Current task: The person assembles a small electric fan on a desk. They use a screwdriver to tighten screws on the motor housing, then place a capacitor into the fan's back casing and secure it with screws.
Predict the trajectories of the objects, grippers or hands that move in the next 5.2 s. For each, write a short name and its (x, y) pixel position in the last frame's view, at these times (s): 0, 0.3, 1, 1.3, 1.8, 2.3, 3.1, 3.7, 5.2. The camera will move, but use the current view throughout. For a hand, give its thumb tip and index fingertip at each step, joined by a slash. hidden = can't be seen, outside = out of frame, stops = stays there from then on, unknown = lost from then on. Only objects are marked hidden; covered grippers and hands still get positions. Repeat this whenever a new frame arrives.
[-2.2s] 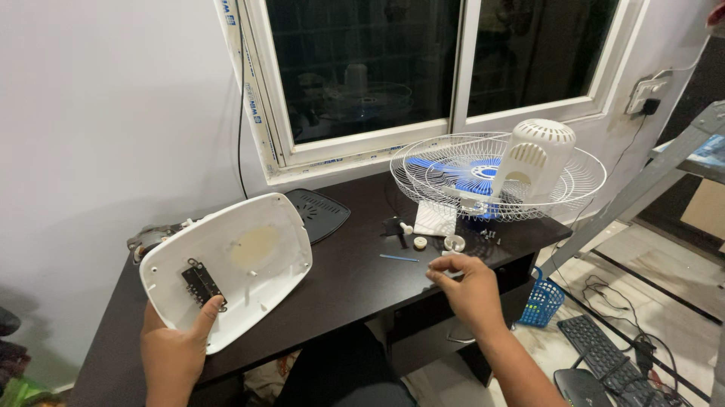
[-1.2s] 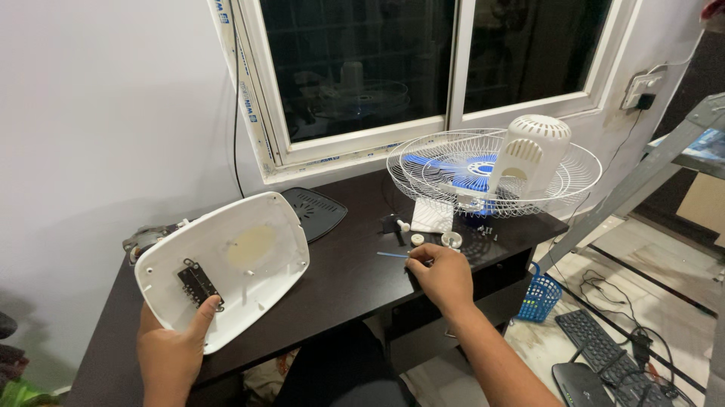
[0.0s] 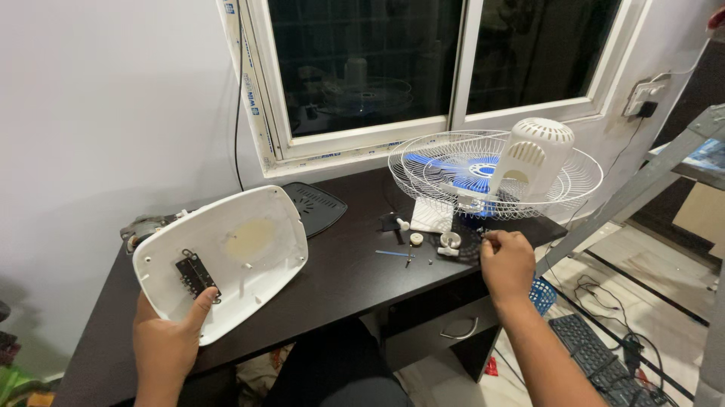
white plastic fan casing with black switch block: (221, 262) (221, 262) (221, 262) (225, 261) (231, 262) (215, 244) (232, 253) (229, 257) (225, 254)
small metal screw: hidden hidden hidden hidden (244, 307) (207, 292) (221, 300) (219, 299) (211, 303)
left hand: (213, 291)/(177, 285) (213, 291)/(177, 286) (212, 292)/(178, 286) (215, 291)/(178, 281) (211, 290)/(178, 281) (197, 283)/(168, 278) (211, 292)/(191, 292) (208, 293)/(189, 292) (205, 291)/(182, 288)
right hand: (485, 239)/(486, 234) (482, 235)/(484, 230) (482, 232)/(483, 229) (478, 237)/(480, 234) (245, 307)/(253, 305) (212, 295)/(211, 293) (222, 304)/(228, 305) (219, 306)/(228, 299) (208, 311)/(218, 303)

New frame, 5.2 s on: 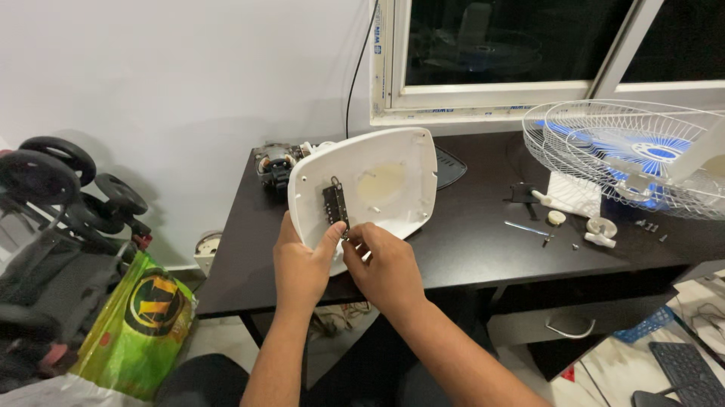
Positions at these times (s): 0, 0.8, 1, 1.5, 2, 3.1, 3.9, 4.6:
white plastic fan casing with black switch block: (362, 190) (361, 191) (361, 189) (361, 193) (363, 195) (361, 198) (355, 202) (342, 211)
left hand: (342, 222)/(317, 215) (341, 223)/(318, 215) (340, 223)/(316, 213) (340, 225)/(318, 215) (340, 227)/(319, 219) (337, 230)/(314, 222) (331, 238)/(305, 219) (320, 243)/(306, 215)
right hand: (343, 244)/(352, 237) (343, 242)/(349, 237) (343, 240)/(352, 236) (346, 243)/(352, 237) (342, 246)/(352, 243) (342, 248)/(348, 242) (351, 256)/(363, 257) (579, 259)/(592, 253)

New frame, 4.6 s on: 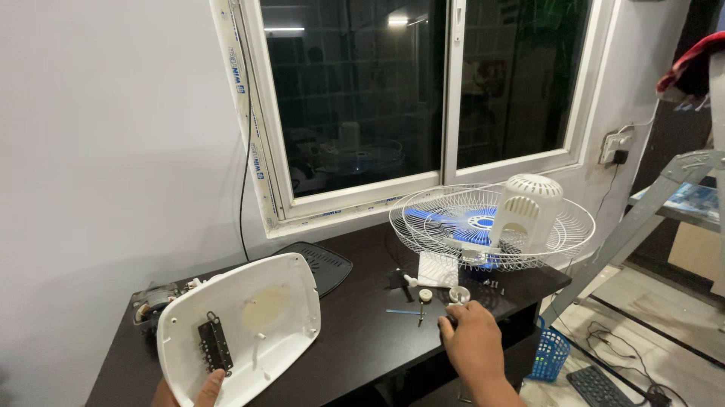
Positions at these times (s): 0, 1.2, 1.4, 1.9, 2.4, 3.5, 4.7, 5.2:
white plastic fan casing with black switch block: (240, 328) (243, 328) (253, 326) (253, 319) (255, 319) (249, 315) stops
small metal screw: hidden (416, 332) (373, 329) (245, 320) (217, 302) (208, 305) (219, 312) (212, 309)
left hand: (219, 370)/(201, 342) (213, 377)/(195, 350) (225, 373)/(203, 360) (224, 372)/(210, 358) (227, 365)/(212, 347) (236, 348)/(214, 342) stops
right hand: (441, 318)/(449, 310) (418, 337)/(424, 336) (375, 339)/(378, 344) (251, 320)/(249, 320) (227, 307)/(222, 296) (220, 311)/(213, 303) (226, 319)/(226, 310) (221, 314)/(217, 305)

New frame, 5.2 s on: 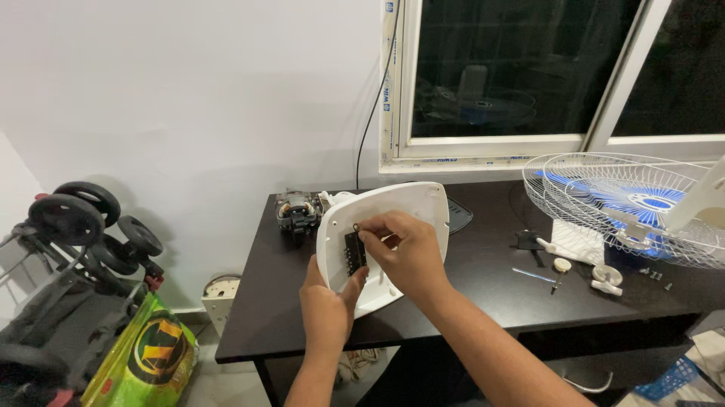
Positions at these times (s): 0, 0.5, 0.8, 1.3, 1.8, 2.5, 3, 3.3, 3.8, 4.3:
left hand: (367, 271)/(343, 260) (366, 271)/(341, 260) (368, 270)/(342, 262) (368, 268)/(341, 261) (367, 269)/(343, 262) (368, 269)/(344, 265) (367, 272)/(343, 267) (338, 262)/(349, 258) (359, 277)/(328, 254) (357, 280)/(327, 258)
right hand: (364, 237)/(361, 228) (359, 237)/(360, 229) (357, 237)/(359, 229) (356, 232)/(364, 234) (357, 236)/(365, 236) (355, 230)/(368, 237) (358, 229)/(368, 239) (358, 284)/(356, 283) (468, 367)/(448, 355) (527, 309)/(525, 285)

